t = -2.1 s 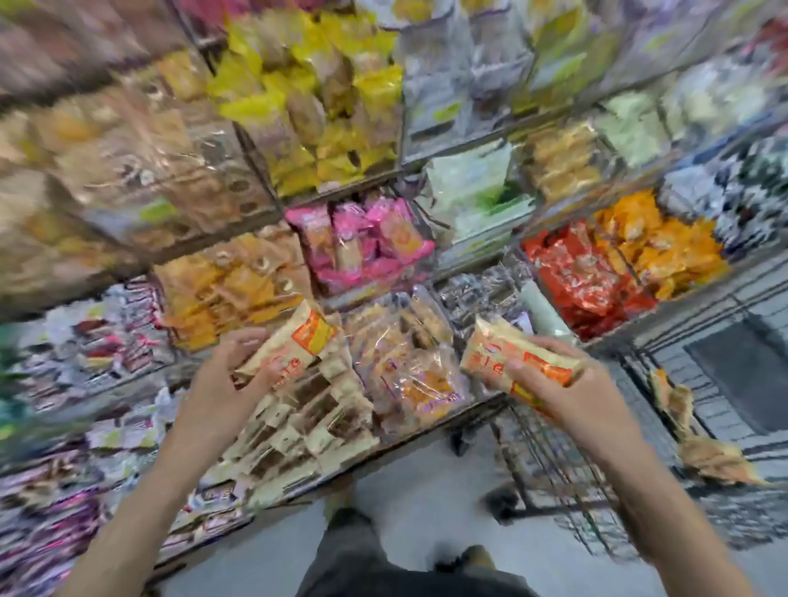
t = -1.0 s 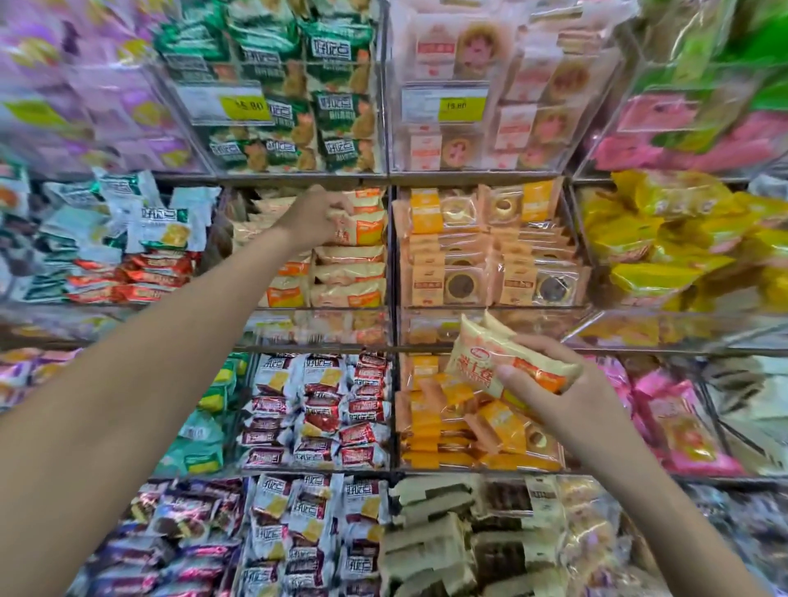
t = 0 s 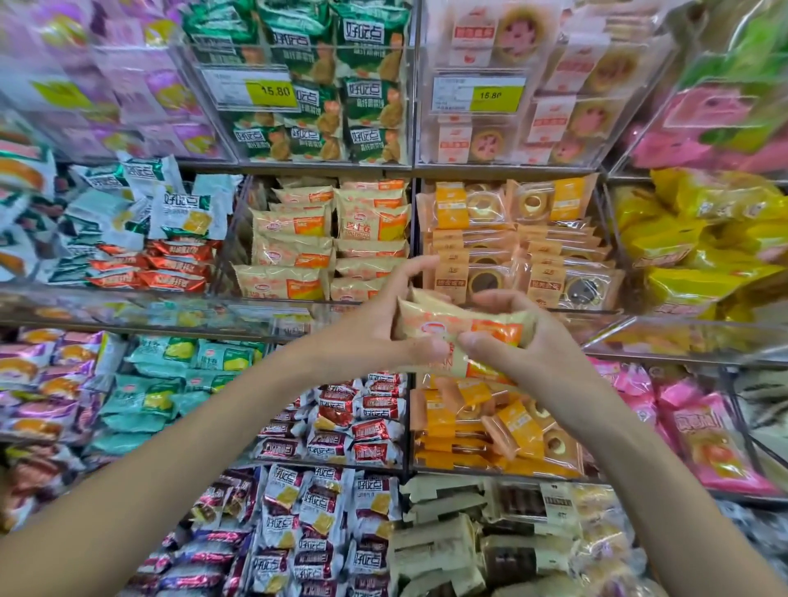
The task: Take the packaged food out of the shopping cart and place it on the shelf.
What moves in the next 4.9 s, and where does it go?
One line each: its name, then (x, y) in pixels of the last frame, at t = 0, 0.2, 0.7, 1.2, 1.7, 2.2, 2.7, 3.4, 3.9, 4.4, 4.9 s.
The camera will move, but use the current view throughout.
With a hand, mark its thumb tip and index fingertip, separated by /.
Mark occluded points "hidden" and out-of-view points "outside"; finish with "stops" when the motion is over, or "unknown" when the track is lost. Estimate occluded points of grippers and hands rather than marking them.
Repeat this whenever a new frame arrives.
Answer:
cream and orange Swiss roll packets: (465, 338) (421, 272) (378, 219) (373, 232) (378, 244) (378, 244) hidden hidden hidden hidden hidden
left hand: (454, 344)/(448, 255) (408, 291)/(406, 234) (377, 230)/(360, 198) (376, 238)/(376, 167) (395, 250)/(407, 211) (489, 280)/(505, 266) outside outside outside outside outside
right hand: (456, 336)/(469, 298) (433, 276)/(445, 244) (465, 301)/(480, 260) (465, 301)/(479, 258) (464, 300)/(480, 259) (553, 337)/(559, 303) outside outside outside outside outside

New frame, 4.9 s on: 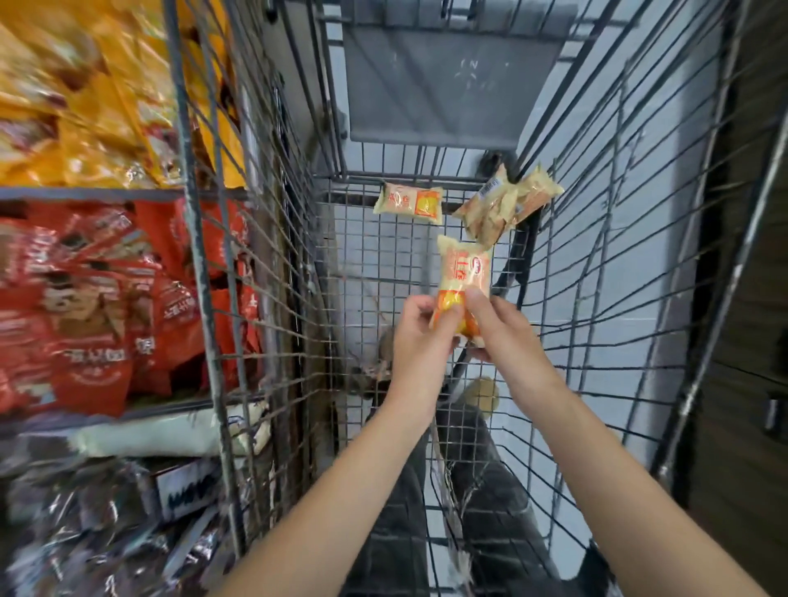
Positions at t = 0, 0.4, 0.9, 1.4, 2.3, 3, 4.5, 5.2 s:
cream and orange Swiss roll packet: (463, 286) (494, 301) (484, 310) (495, 312) (491, 348) (492, 387) hidden hidden
cream and orange Swiss roll packet: (410, 202) (410, 202) (416, 202) (428, 257) (509, 324) (512, 362) hidden hidden
cream and orange Swiss roll packet: (485, 203) (485, 203) (485, 203) (485, 203) (493, 195) (423, 240) hidden hidden
left hand: (460, 307)/(455, 305) (394, 228)/(390, 228) (407, 197)/(374, 194) (420, 259)/(410, 252) (508, 219)/(496, 213) (409, 253)/(402, 235) unknown
right hand: (463, 288)/(454, 299) (491, 291)/(488, 292) (484, 300)/(479, 298) (496, 307)/(504, 285) (493, 319)/(505, 314) (495, 359)/(507, 348) unknown

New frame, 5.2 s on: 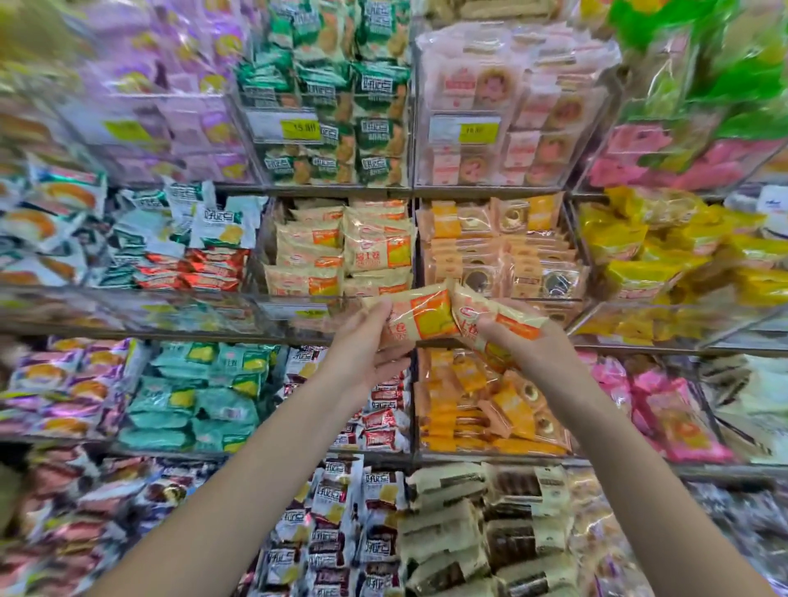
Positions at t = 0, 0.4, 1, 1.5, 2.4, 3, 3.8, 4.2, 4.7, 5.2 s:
cream and orange Swiss roll packet: (489, 341) (486, 316) (479, 323) (480, 327) (421, 327) (432, 327) (436, 319) (418, 296) (307, 199) (322, 206)
cream and orange Swiss roll packet: (495, 316) (504, 287) (502, 297) (500, 301) (318, 192) (316, 203) (329, 202) (322, 184) (322, 184) hidden
cream and orange Swiss roll packet: (416, 315) (379, 262) (388, 268) (379, 264) stops
left hand: (389, 298)/(398, 303) (351, 233)/(357, 244) (374, 245)/(353, 253) (392, 256)/(382, 242) (292, 206)/(294, 179) (293, 207)/(295, 205) (328, 205)/(335, 202) (397, 308)/(392, 296) (304, 215)/(295, 200) (305, 210)/(314, 201)
right hand: (478, 315)/(481, 299) (480, 289)/(485, 270) (478, 309)/(484, 289) (479, 311)/(489, 297) (430, 306)/(416, 311) (438, 306)/(430, 312) (450, 325)/(438, 303) (414, 291)/(412, 271) (426, 282)/(429, 252) (429, 313)/(432, 276)

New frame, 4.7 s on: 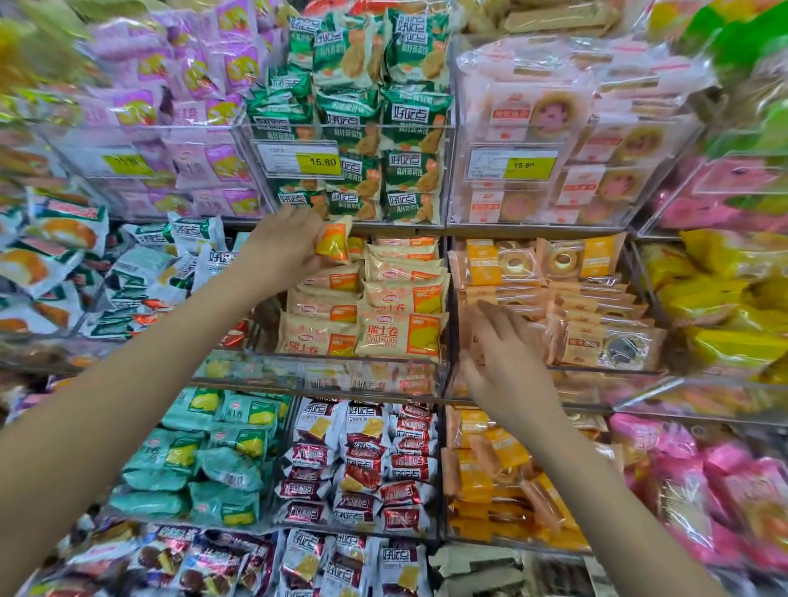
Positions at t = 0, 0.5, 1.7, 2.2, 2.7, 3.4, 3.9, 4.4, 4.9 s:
cream and orange Swiss roll packet: (325, 240) (342, 246) hidden hidden hidden hidden hidden hidden hidden
left hand: (321, 258)/(311, 242) (323, 251)/(332, 240) outside outside outside outside outside outside outside
right hand: (462, 346)/(466, 309) (464, 378)/(468, 333) outside outside outside outside outside outside unknown

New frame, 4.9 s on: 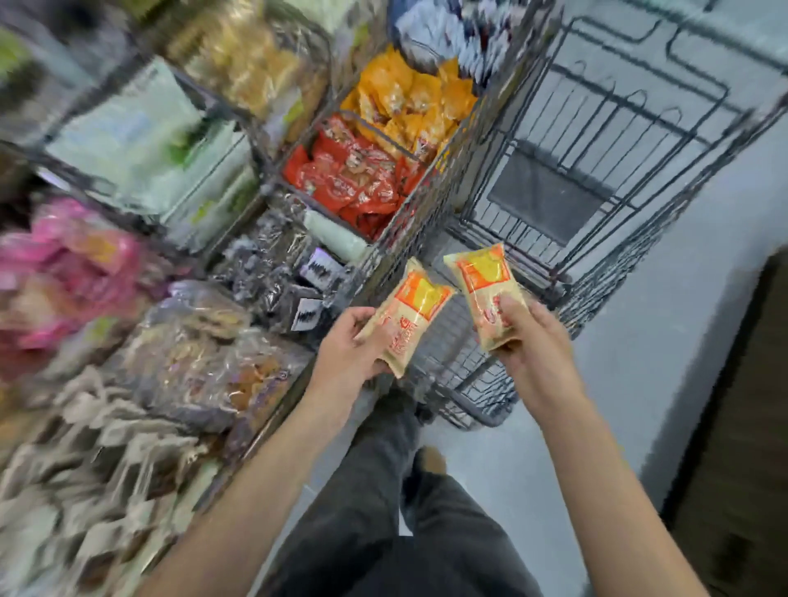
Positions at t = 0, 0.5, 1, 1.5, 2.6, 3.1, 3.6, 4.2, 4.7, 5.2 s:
cream and orange Swiss roll packet: (406, 315) outside outside outside outside outside stops
cream and orange Swiss roll packet: (489, 294) (60, 468) outside outside outside outside outside outside outside outside
left hand: (393, 323)/(385, 319) outside outside outside unknown
right hand: (498, 299)/(492, 302) (67, 479)/(44, 440) outside outside outside outside outside outside outside outside

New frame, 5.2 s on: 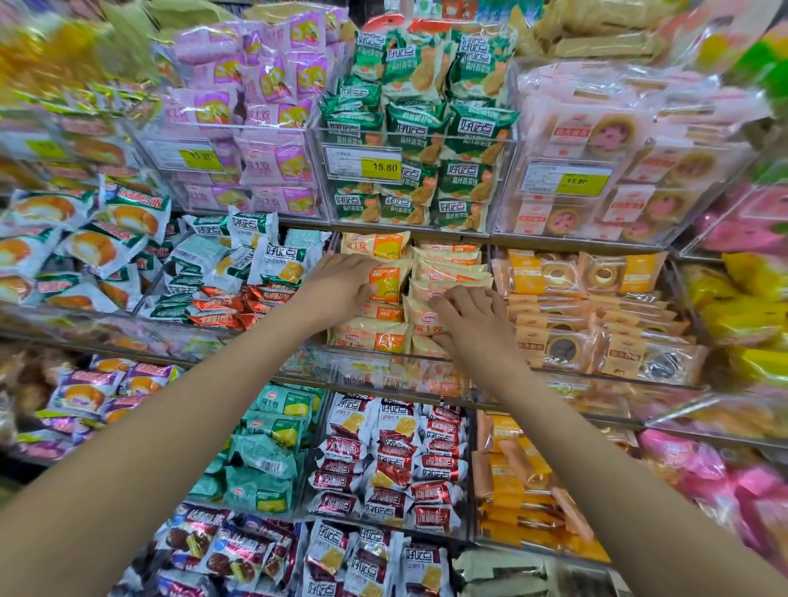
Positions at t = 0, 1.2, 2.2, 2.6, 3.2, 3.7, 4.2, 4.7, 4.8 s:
cream and orange Swiss roll packet: (376, 245) (383, 244) (388, 246) (388, 247) (391, 238) stops
left hand: (373, 282)/(377, 255) (380, 242)/(382, 233) (383, 237)/(383, 240) (388, 265)/(390, 264) (390, 248)/(390, 247) (391, 271)/(399, 251) (386, 274)/(390, 257) (397, 256)/(403, 234) (384, 255)/(400, 233)
right hand: (437, 335)/(433, 299) (438, 294)/(440, 280) (437, 299)/(438, 287) stops

